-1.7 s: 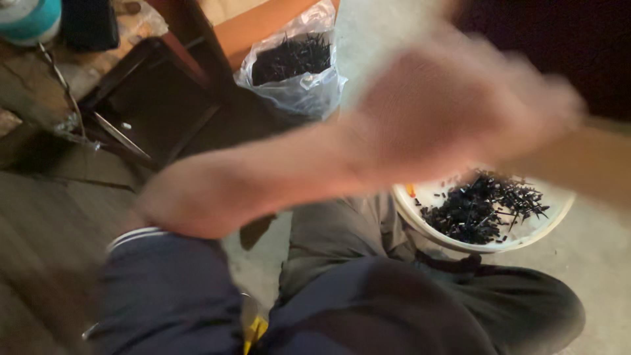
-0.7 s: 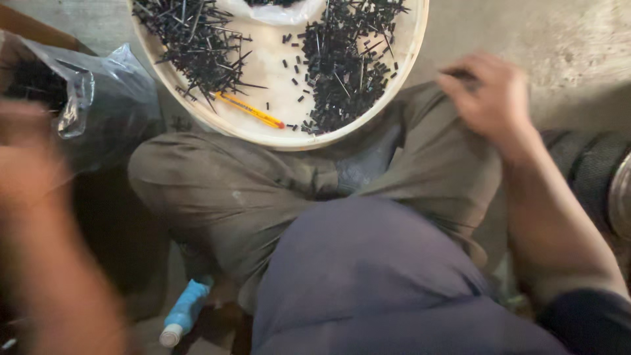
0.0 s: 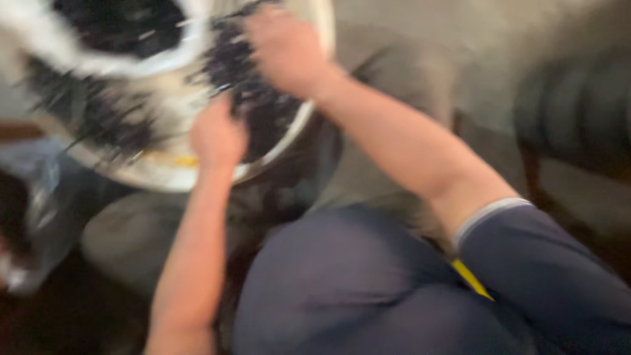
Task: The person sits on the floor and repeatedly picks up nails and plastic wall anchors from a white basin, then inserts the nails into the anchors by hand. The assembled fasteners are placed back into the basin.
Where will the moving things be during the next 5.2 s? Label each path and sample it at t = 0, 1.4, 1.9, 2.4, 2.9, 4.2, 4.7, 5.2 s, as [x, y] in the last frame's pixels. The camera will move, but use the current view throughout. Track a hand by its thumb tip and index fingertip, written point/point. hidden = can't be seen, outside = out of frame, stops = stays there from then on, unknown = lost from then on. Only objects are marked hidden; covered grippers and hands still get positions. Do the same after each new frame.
bunch of black nails with anchors: hidden hidden [246, 135] [249, 132] [250, 127] [229, 136] [223, 132] [241, 134]
left hand: [254, 103]/[240, 88] [259, 143]/[244, 130] [252, 132]/[246, 132] [254, 138]/[252, 137] [250, 130]/[248, 128] [236, 127]/[243, 136] [222, 122]/[232, 137] [250, 125]/[247, 132]
right hand: [262, 47]/[250, 17] [263, 118]/[271, 109] [274, 100]/[288, 108] [268, 92]/[261, 104] [267, 93]/[284, 104] [258, 129]/[267, 125] [271, 102]/[278, 107] [270, 123]/[275, 118]

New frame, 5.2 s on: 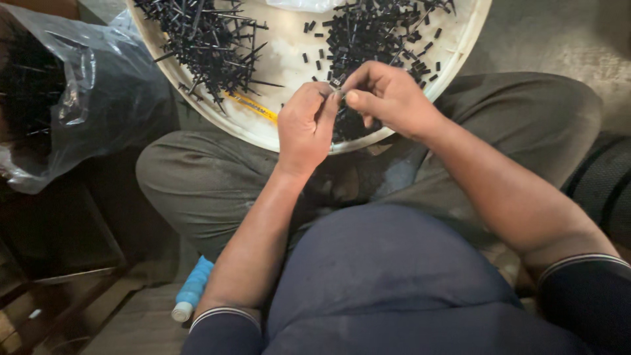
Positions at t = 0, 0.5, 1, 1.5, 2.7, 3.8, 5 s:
bunch of black nails with anchors: [323, 101] [327, 109] [304, 120] [319, 120] [328, 114] [329, 113] [318, 118]
left hand: [337, 94]/[330, 101] [332, 99]/[323, 112] [307, 92]/[293, 108] [342, 123]/[330, 93] [340, 103]/[337, 103] [352, 96]/[340, 101] [316, 82]/[318, 106]
right hand: [350, 96]/[352, 92] [345, 125]/[356, 118] [398, 79]/[403, 66] [397, 71]/[404, 67] [357, 101]/[362, 104] [373, 69]/[373, 77] [353, 63]/[350, 45]

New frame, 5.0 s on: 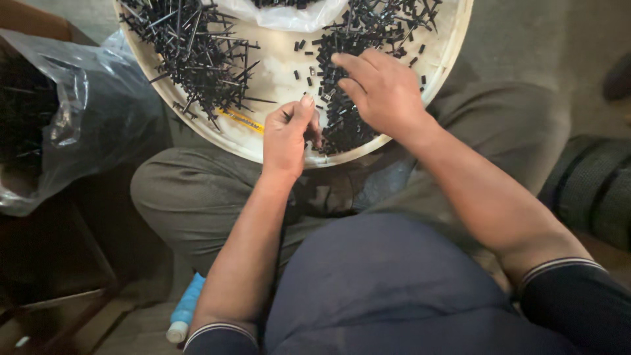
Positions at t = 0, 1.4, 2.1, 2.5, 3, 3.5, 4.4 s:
bunch of black nails with anchors: [312, 133] [326, 123] [262, 76] [265, 75] [273, 89] [283, 108] [324, 116]
left hand: [310, 99]/[312, 122] [339, 117]/[335, 118] [271, 65]/[272, 76] [280, 53]/[278, 63] [311, 80]/[309, 92] [303, 91]/[302, 100] [334, 105]/[326, 107]
right hand: [345, 83]/[342, 66] [355, 91]/[363, 91] [309, 90]/[315, 77] [312, 78]/[313, 70] [334, 90]/[344, 84] [344, 88]/[340, 85] [349, 107]/[347, 111]

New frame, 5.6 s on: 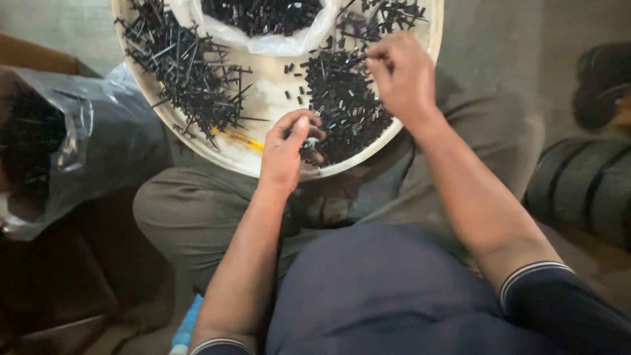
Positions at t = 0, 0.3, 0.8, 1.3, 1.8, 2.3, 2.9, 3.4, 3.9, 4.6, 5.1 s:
bunch of black nails with anchors: [310, 148] [292, 147] [297, 148] [304, 152] [307, 150] [288, 135] [300, 142] [307, 147] [288, 141] [301, 156] [279, 153]
black nail: [367, 56] [349, 81] [308, 131] [322, 132] [324, 124] hidden hidden hidden hidden hidden hidden
left hand: [305, 122]/[312, 120] [305, 129]/[306, 120] [313, 129]/[312, 126] [324, 134]/[320, 131] [317, 130]/[314, 126] [301, 114]/[308, 129] [324, 123]/[319, 128] [321, 123]/[310, 120] [275, 120]/[281, 123] [299, 130]/[303, 123] [266, 117]/[272, 116]
right hand: [370, 63]/[373, 54] [357, 94]/[366, 67] [340, 124]/[336, 96] [334, 125]/[336, 121] [345, 113]/[341, 118] [343, 106]/[350, 108] [334, 120]/[339, 118] [341, 112]/[340, 116] [335, 144]/[339, 135] [361, 101]/[366, 90] [347, 112]/[355, 104]

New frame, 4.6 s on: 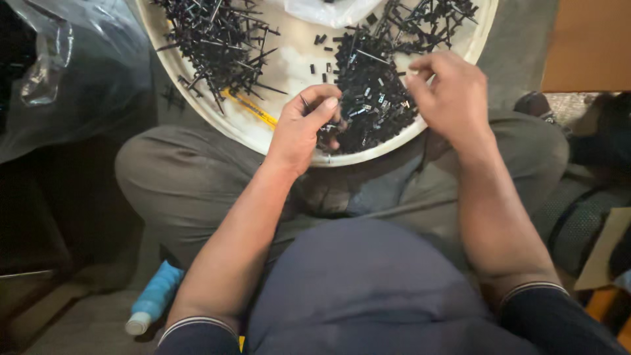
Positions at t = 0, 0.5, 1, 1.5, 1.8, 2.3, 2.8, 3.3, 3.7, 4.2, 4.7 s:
bunch of black nails with anchors: [327, 130] [306, 124] hidden hidden hidden hidden hidden hidden hidden hidden hidden
black nail: [406, 73] [398, 67] [390, 60] [376, 66] [364, 79] [369, 93] [359, 81] [321, 80] hidden hidden hidden
bunch of black nails with anchors: hidden hidden hidden hidden hidden hidden hidden hidden [342, 96] [353, 93] [299, 98]
left hand: [330, 101]/[335, 95] [299, 81]/[304, 80] [205, 66]/[163, 40] [281, 82]/[222, 42] [359, 107]/[347, 78] [361, 108]/[357, 104] [352, 91]/[346, 91] [335, 72]/[329, 92] [359, 86]/[346, 95] [358, 92]/[348, 95] [287, 73]/[296, 84]
right hand: [403, 80]/[410, 68] [384, 89]/[394, 83] [392, 72]/[398, 58] [376, 75]/[376, 53] [375, 83]/[378, 61] [377, 69]/[379, 86] [370, 86]/[371, 92] [391, 74]/[383, 69] [362, 87]/[367, 93] [366, 88]/[361, 98] [380, 73]/[386, 65]

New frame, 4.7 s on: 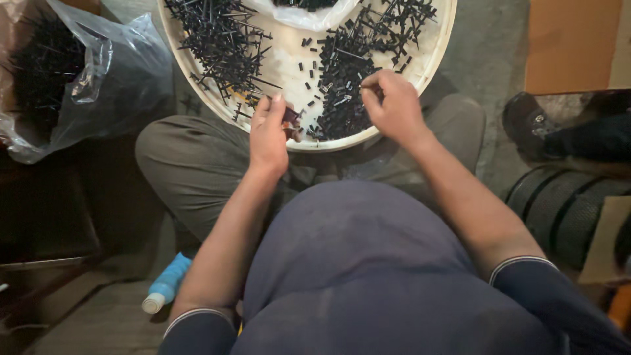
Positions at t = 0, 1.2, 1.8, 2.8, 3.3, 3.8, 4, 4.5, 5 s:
bunch of black nails with anchors: [290, 118] [318, 107] [350, 100] [303, 95] [321, 104] [338, 99] [330, 112] [294, 115] [295, 121]
left hand: [278, 96]/[286, 106] [334, 97]/[332, 96] [352, 108]/[348, 104] [318, 84]/[320, 95] [337, 93]/[328, 98] [341, 100]/[330, 105] [337, 97]/[327, 99] [300, 98]/[299, 110] [295, 92]/[292, 93]
right hand: [360, 94]/[365, 88] [350, 100]/[348, 82] [356, 84]/[358, 92] [360, 93]/[355, 87] [342, 110]/[346, 100] [351, 82]/[351, 95] [359, 97]/[351, 104] [338, 122]/[348, 123] [345, 47]/[350, 34]

